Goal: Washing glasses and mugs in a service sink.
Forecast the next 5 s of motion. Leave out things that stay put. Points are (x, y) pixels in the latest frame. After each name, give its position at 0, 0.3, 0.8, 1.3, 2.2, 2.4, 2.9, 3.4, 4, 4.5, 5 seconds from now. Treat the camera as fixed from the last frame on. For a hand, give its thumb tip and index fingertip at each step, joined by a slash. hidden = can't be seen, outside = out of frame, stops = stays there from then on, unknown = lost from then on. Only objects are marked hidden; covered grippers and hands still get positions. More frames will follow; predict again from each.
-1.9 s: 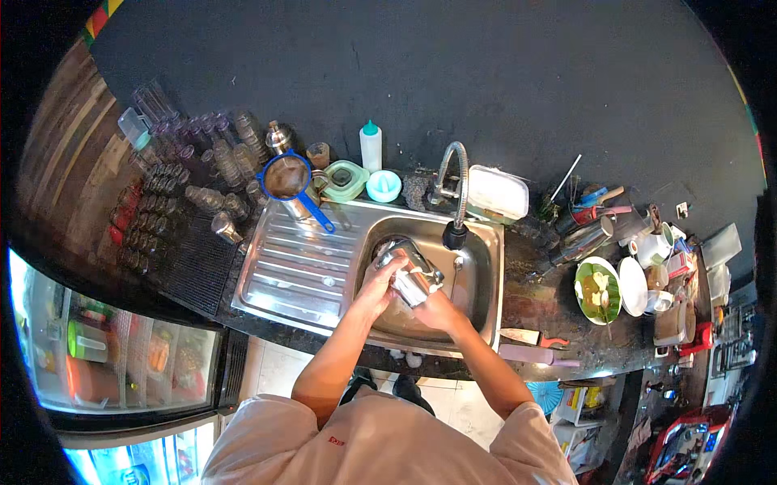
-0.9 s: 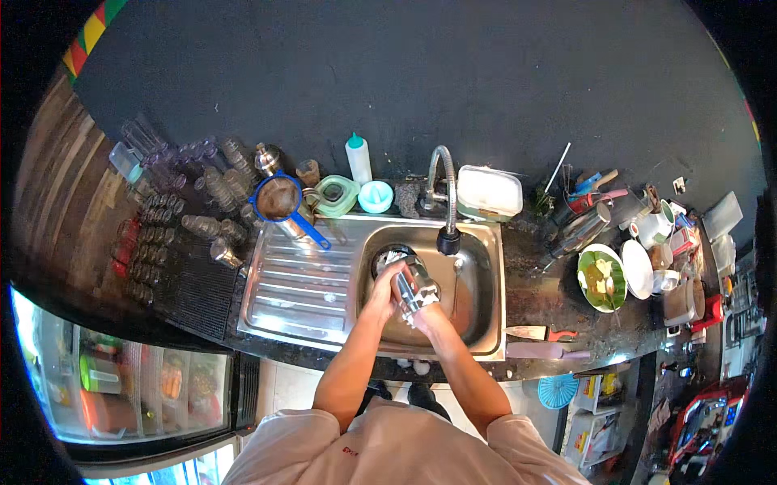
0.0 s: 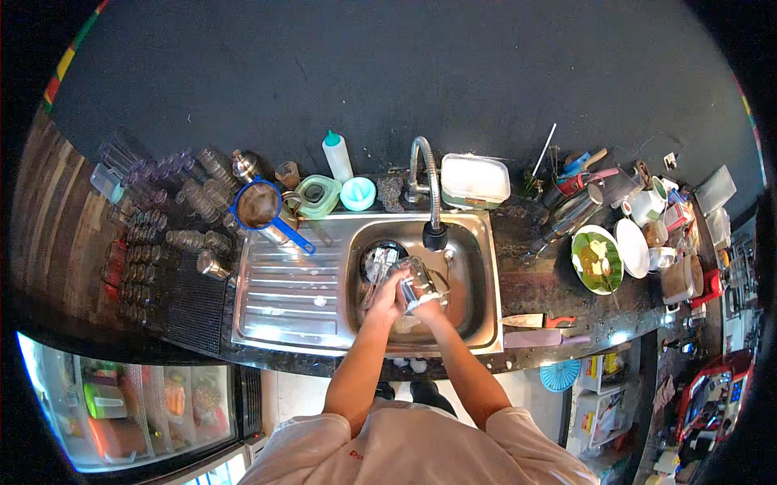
stainless steel pitcher: (416, 284) (419, 290) (423, 292) (424, 293) (424, 278) (433, 282) (419, 289) (418, 285) (407, 283) (417, 305) (409, 286)
gray soapy sponge: hidden hidden hidden hidden (434, 289) (444, 297) hidden hidden (441, 312) (428, 285) (430, 283)
left hand: (405, 270)/(408, 269) (413, 267)/(416, 268) (416, 275)/(421, 277) (418, 270)/(420, 270) (410, 257)/(416, 258) (422, 266)/(425, 269) (412, 260)/(416, 262) (407, 267)/(418, 272) (385, 272)/(395, 280) (414, 297)/(405, 306) (393, 276)/(396, 291)
right hand: (401, 289)/(401, 277) (418, 273)/(411, 269) (410, 294)/(409, 282) (412, 293)/(408, 286) (414, 301)/(409, 279) (415, 301)/(412, 279) (409, 307)/(413, 285) (410, 298)/(410, 280) (457, 307)/(457, 298) (427, 276)/(427, 270) (419, 294)/(428, 278)

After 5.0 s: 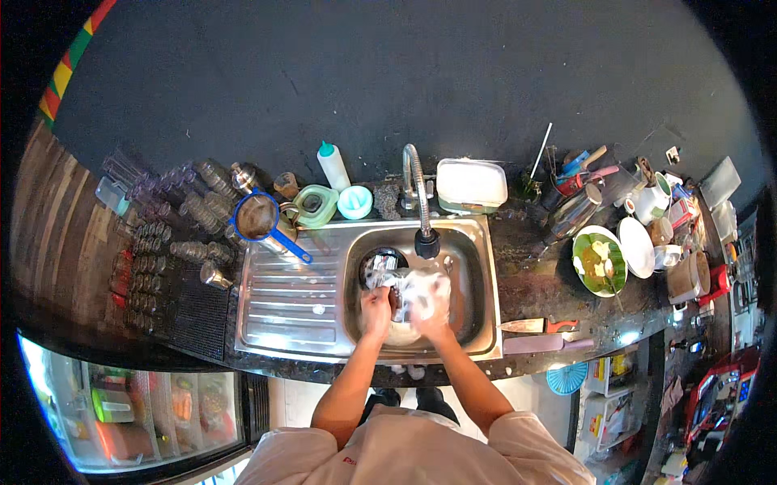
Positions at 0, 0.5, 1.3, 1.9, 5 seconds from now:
gray soapy sponge: (421, 291) (400, 306) (416, 281) (386, 322) (437, 300)
left hand: (386, 285)/(389, 300) (384, 287)/(396, 284) (380, 290)/(389, 288) (380, 289)/(396, 288) (395, 302)/(403, 299)
right hand: (410, 302)/(420, 286) (395, 311)/(397, 294) (406, 292)/(407, 273) (388, 329)/(384, 312) (439, 287)/(439, 289)

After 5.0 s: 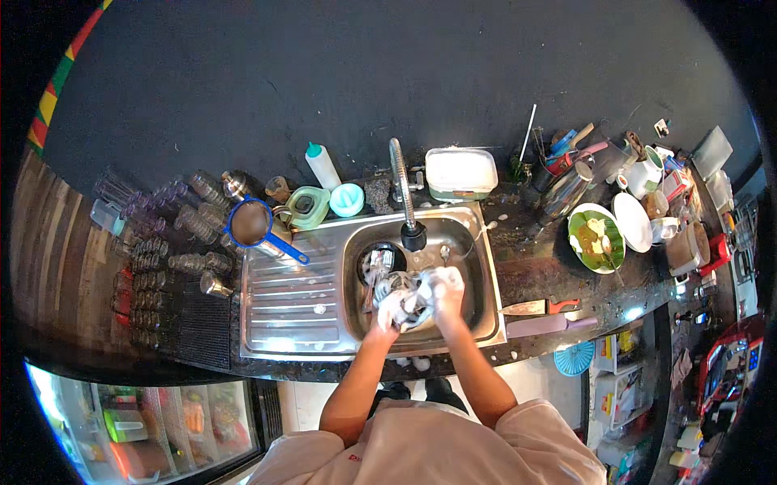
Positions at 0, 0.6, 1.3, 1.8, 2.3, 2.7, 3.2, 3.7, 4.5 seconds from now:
stainless steel pitcher: (403, 299) (392, 298) (413, 284) (399, 293) (411, 308) (409, 288) (415, 287) (391, 303) (406, 292)
gray soapy sponge: (433, 289) (427, 289) (439, 286) (412, 297) (436, 291) (428, 280) (457, 185) (452, 170) (449, 177)
left hand: (392, 294)/(400, 291) (379, 292)/(394, 289) (391, 276)/(389, 266) (378, 280)/(382, 277) (387, 287)/(402, 284) (388, 277)/(398, 270) (384, 279)/(394, 270) (356, 303)/(368, 292) (375, 288)/(383, 281)
right hand: (435, 276)/(435, 277) (421, 288)/(417, 281) (423, 294)/(419, 282) (400, 303)/(401, 290) (424, 278)/(413, 274) (411, 287)/(418, 272) (450, 199)/(457, 179) (441, 187)/(452, 165) (421, 230)/(417, 207)

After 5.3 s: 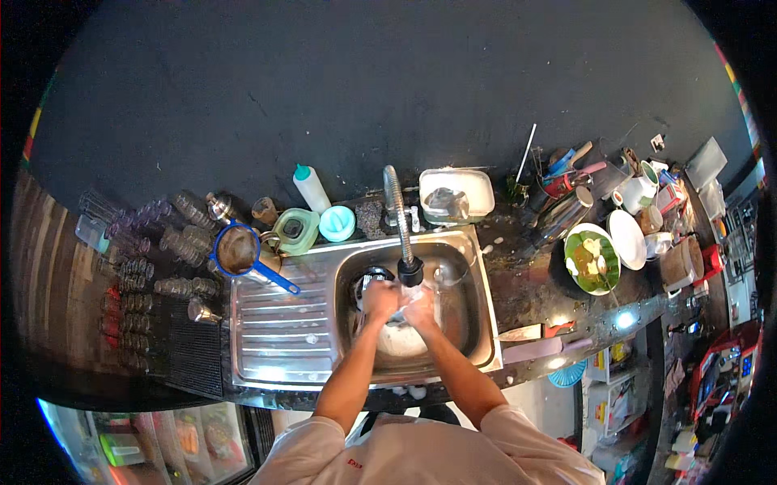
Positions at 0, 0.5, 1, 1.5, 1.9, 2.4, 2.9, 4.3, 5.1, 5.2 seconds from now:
stainless steel pitcher: (398, 306) (401, 308) (411, 308) (433, 296) (397, 294) (439, 299) (395, 303) (412, 302) (418, 299) (420, 299)
left hand: (398, 290)/(392, 295) (385, 296)/(387, 305) (384, 297)/(390, 309) (420, 289)/(417, 283) (386, 298)/(390, 291) (398, 262)/(410, 264) (363, 282)/(373, 288) (388, 284)/(386, 284) (349, 300)/(353, 296) (357, 301)/(360, 297)
right hand: (405, 288)/(408, 286) (403, 270)/(407, 276) (419, 291)/(417, 283) (453, 273)/(435, 271) (413, 271)/(400, 279) (463, 282)/(448, 273) (413, 294)/(411, 285) (406, 321)/(416, 282) (408, 314)/(426, 284) (407, 316)/(424, 287)

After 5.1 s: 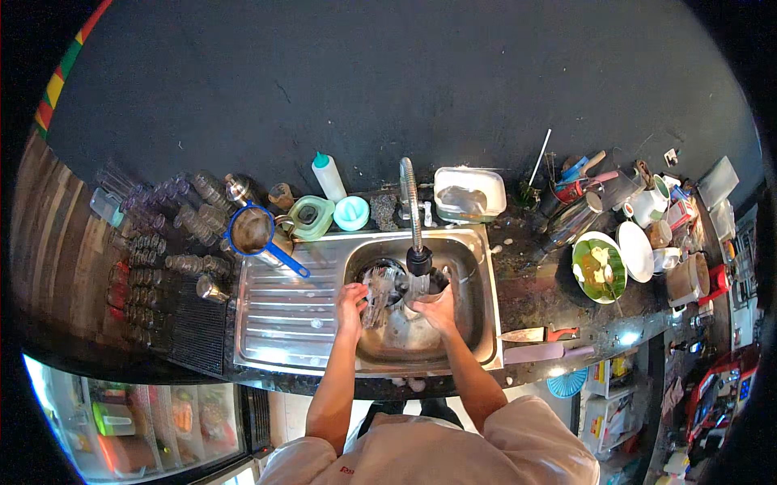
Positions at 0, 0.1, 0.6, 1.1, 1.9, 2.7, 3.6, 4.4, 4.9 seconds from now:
stainless steel pitcher: (424, 292) (426, 292) (415, 313) (428, 292) (424, 288) (429, 287) (425, 292) (373, 296) (424, 296)
left hand: (356, 288)/(360, 285) (363, 289)/(367, 286) (394, 300)/(396, 299) (382, 304)/(384, 294) (366, 300)/(370, 292) (384, 288)/(389, 282) (441, 291)/(427, 277) (397, 303)/(364, 284) (406, 274)/(418, 284)
right hand: (413, 306)/(433, 278) (412, 308)/(431, 281) (415, 298)/(412, 303) (416, 305)/(442, 277) (408, 297)/(442, 271) (416, 306)/(442, 271) (458, 299)/(454, 291) (419, 266)/(412, 267) (478, 277)/(474, 290)

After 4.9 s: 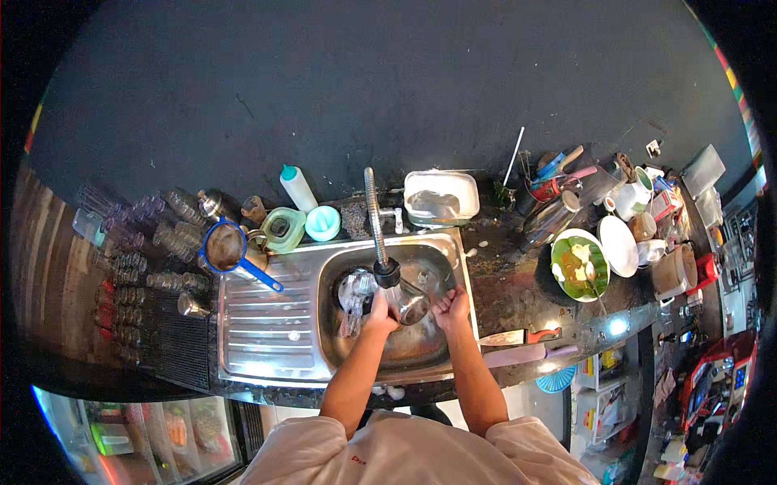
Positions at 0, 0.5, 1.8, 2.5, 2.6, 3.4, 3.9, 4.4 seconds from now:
stainless steel pitcher: (408, 303) (372, 309) (393, 299) (407, 288) (404, 293) (406, 298) (402, 299) (403, 319)
left hand: (389, 282)/(401, 291) (356, 290)/(373, 287) (342, 312)/(346, 307) (346, 316)/(353, 312) (347, 319)/(353, 315) (357, 327)/(359, 320) (360, 328)/(362, 321) (400, 307)/(398, 308)
right hand: (462, 283)/(458, 296) (394, 265)/(389, 267) (427, 276)/(423, 281) (437, 271)/(433, 280) (434, 268)/(431, 278) (433, 273)/(437, 280) (426, 266)/(428, 270) (425, 286)/(420, 291)

